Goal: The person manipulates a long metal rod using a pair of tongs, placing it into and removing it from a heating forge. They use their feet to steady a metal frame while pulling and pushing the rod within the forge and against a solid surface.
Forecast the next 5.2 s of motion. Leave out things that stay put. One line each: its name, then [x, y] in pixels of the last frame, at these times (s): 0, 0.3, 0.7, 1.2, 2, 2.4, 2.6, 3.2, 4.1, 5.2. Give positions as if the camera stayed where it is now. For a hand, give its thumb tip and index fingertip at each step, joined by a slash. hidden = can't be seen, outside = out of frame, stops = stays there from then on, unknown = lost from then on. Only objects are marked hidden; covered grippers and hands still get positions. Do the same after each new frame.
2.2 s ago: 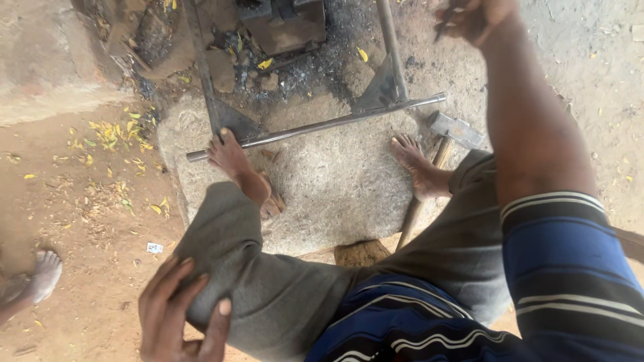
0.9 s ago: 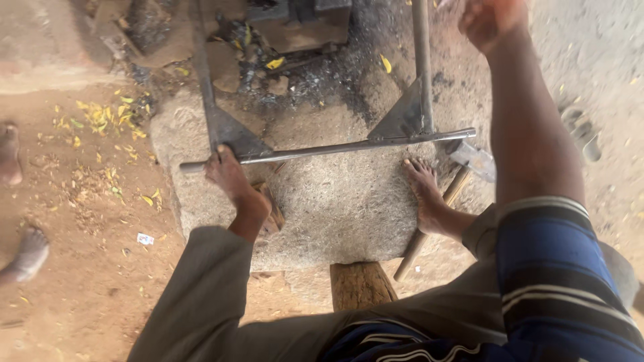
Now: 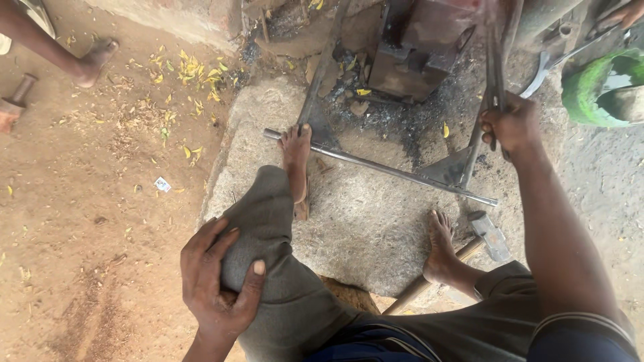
long metal tongs: [495, 55] [443, 41] [432, 22] [432, 79] [435, 45] [411, 68] [408, 86] [426, 58] [420, 70] [429, 76]
left hand: [261, 257]/[234, 232] [252, 265]/[224, 239] [244, 260]/[218, 236] [355, 357]/[385, 355] [215, 50]/outside outside outside/[614, 2] [436, 94]/[423, 83] [430, 101]/[422, 109] [436, 105]/[430, 114]
right hand: [483, 112]/[483, 109] [441, 93]/[442, 74] [434, 72]/[434, 68] [418, 113]/[412, 115] [418, 89]/[419, 97] [395, 95]/[397, 101] [393, 96]/[394, 105] [406, 115]/[405, 122] [404, 113]/[403, 123] [410, 119]/[412, 125]

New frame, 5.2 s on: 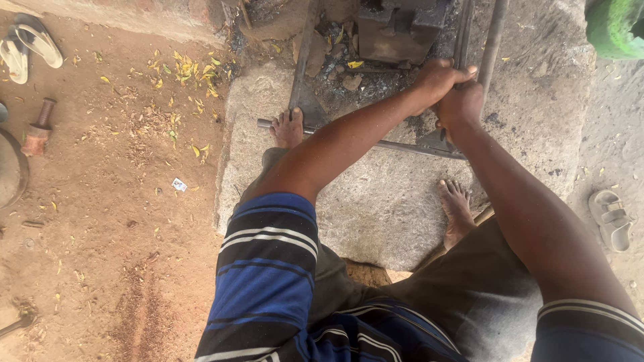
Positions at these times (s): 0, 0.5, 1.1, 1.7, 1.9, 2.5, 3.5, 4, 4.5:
long metal tongs: [464, 38] [477, 51] [495, 64] [484, 61] [478, 61] [478, 62] [466, 49] [465, 54] [469, 61]
left hand: [471, 70]/[465, 82] [490, 87]/[484, 93] [516, 102]/[499, 107] [506, 102]/[490, 107] [500, 95]/[488, 104] [496, 94]/[486, 98] [479, 73]/[472, 83] [478, 81]/[471, 97] [485, 89]/[475, 103]
right hand: [441, 87]/[444, 94] [460, 100]/[463, 110] [485, 116]/[483, 124] [479, 117]/[478, 124] [476, 112]/[472, 118] [465, 106]/[465, 116] [445, 87]/[451, 97] [451, 95]/[455, 103] [452, 104]/[457, 113]

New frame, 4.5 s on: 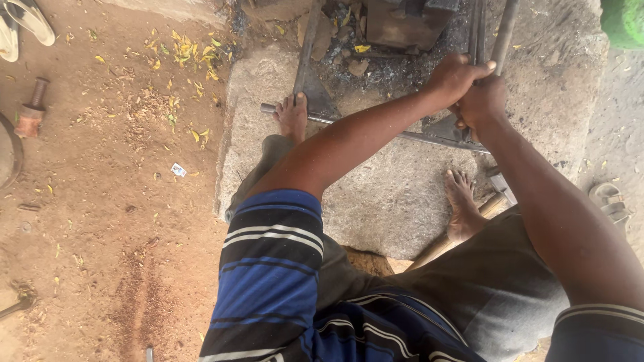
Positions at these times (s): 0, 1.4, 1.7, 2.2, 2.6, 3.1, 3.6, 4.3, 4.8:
long metal tongs: [477, 35] [499, 43] [495, 44] [496, 54] [496, 51] [488, 35] [480, 27] [457, 21] [451, 14]
left hand: [492, 66]/[481, 81] [524, 74]/[505, 85] [521, 75]/[502, 95] [518, 97]/[499, 103] [504, 86]/[496, 91] [490, 67]/[479, 82] [483, 52]/[468, 66] [466, 41]/[456, 52] [457, 28]/[449, 39]
right hand: [457, 81]/[462, 91] [480, 94]/[483, 101] [480, 100]/[482, 110] [483, 114]/[478, 129] [476, 106]/[473, 115] [462, 75]/[459, 87] [451, 63]/[452, 75] [433, 50]/[427, 60] [430, 37]/[425, 44]

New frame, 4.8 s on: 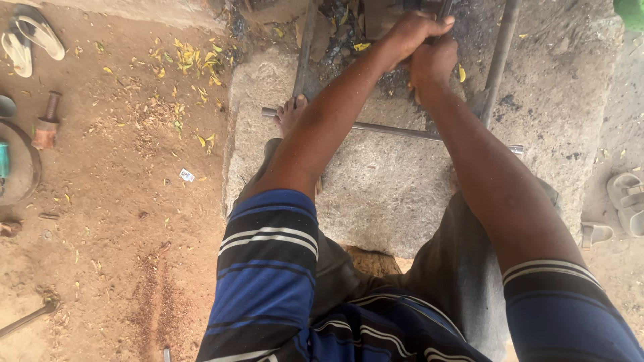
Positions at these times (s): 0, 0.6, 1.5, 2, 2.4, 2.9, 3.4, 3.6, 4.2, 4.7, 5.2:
long metal tongs: [445, 8] [470, 17] [496, 34] [515, 48] [522, 54] [514, 64] [509, 46] [501, 44] [481, 35] [469, 31] [479, 38]
left hand: [452, 23]/[446, 33] [477, 36]/[466, 50] [506, 60]/[501, 72] [532, 76]/[520, 88] [545, 86]/[528, 99] [536, 97]/[517, 107] [522, 73]/[501, 98] [511, 68]/[500, 92] [492, 51]/[479, 68] [479, 41]/[467, 53] [490, 53]/[479, 75]
right hand: [425, 33]/[421, 41] [441, 57]/[445, 62] [466, 78]/[472, 91] [490, 98]/[496, 111] [501, 106]/[507, 119] [498, 127]/[499, 138] [483, 98]/[487, 111] [474, 88]/[480, 101] [450, 75]/[455, 90] [436, 64]/[443, 78] [451, 75]/[456, 87]

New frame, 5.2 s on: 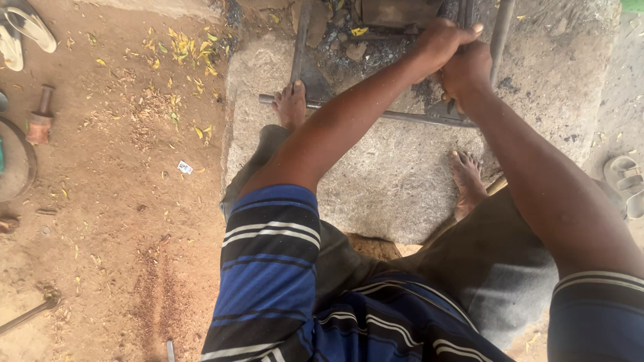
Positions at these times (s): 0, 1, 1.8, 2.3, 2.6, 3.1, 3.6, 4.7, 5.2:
long metal tongs: [466, 13] [480, 22] [488, 31] [500, 36] [495, 28] [474, 17] hidden [474, 4] [481, 0]
left hand: [477, 29]/[467, 52] [498, 43]/[485, 66] [510, 56]/[495, 80] [512, 63]/[489, 88] [503, 53]/[487, 74] [486, 30]/[473, 37] [469, 16]/[460, 11] [483, 22]/[478, 41] [491, 29]/[487, 36]
right hand: [438, 52]/[443, 64] [458, 65]/[462, 79] [469, 81]/[476, 96] [470, 84]/[471, 100] [466, 70]/[464, 84] [443, 44]/[440, 59] [428, 26]/[426, 46] [443, 45]/[449, 64] [454, 56]/[461, 66]

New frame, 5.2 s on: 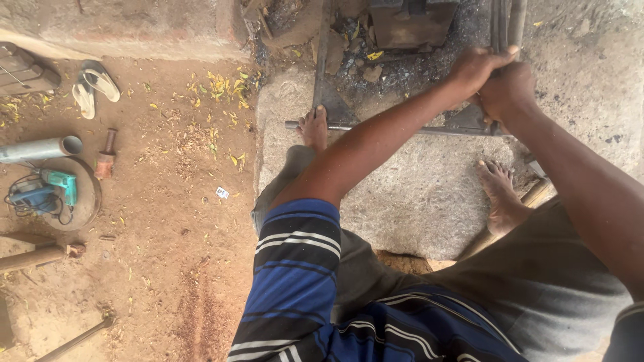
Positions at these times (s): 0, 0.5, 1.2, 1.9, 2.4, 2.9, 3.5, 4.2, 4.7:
long metal tongs: [499, 26] [514, 36] [517, 58] [515, 58] [511, 53] [506, 53] [516, 56] [515, 58] [519, 55]
left hand: [513, 51]/[510, 57] [536, 60]/[524, 80] [536, 81]/[513, 108] [532, 70]/[518, 94] [521, 63]/[507, 86] [519, 59]/[507, 72] [531, 66]/[510, 89] [531, 74]/[523, 96] [541, 77]/[527, 99]
right hand: [476, 81]/[484, 89] [501, 95]/[505, 106] [497, 106]/[502, 122] [492, 91]/[497, 104] [482, 88]/[488, 103] [476, 90]/[484, 102] [489, 92]/[493, 103] [493, 99]/[497, 109] [497, 107]/[501, 116]

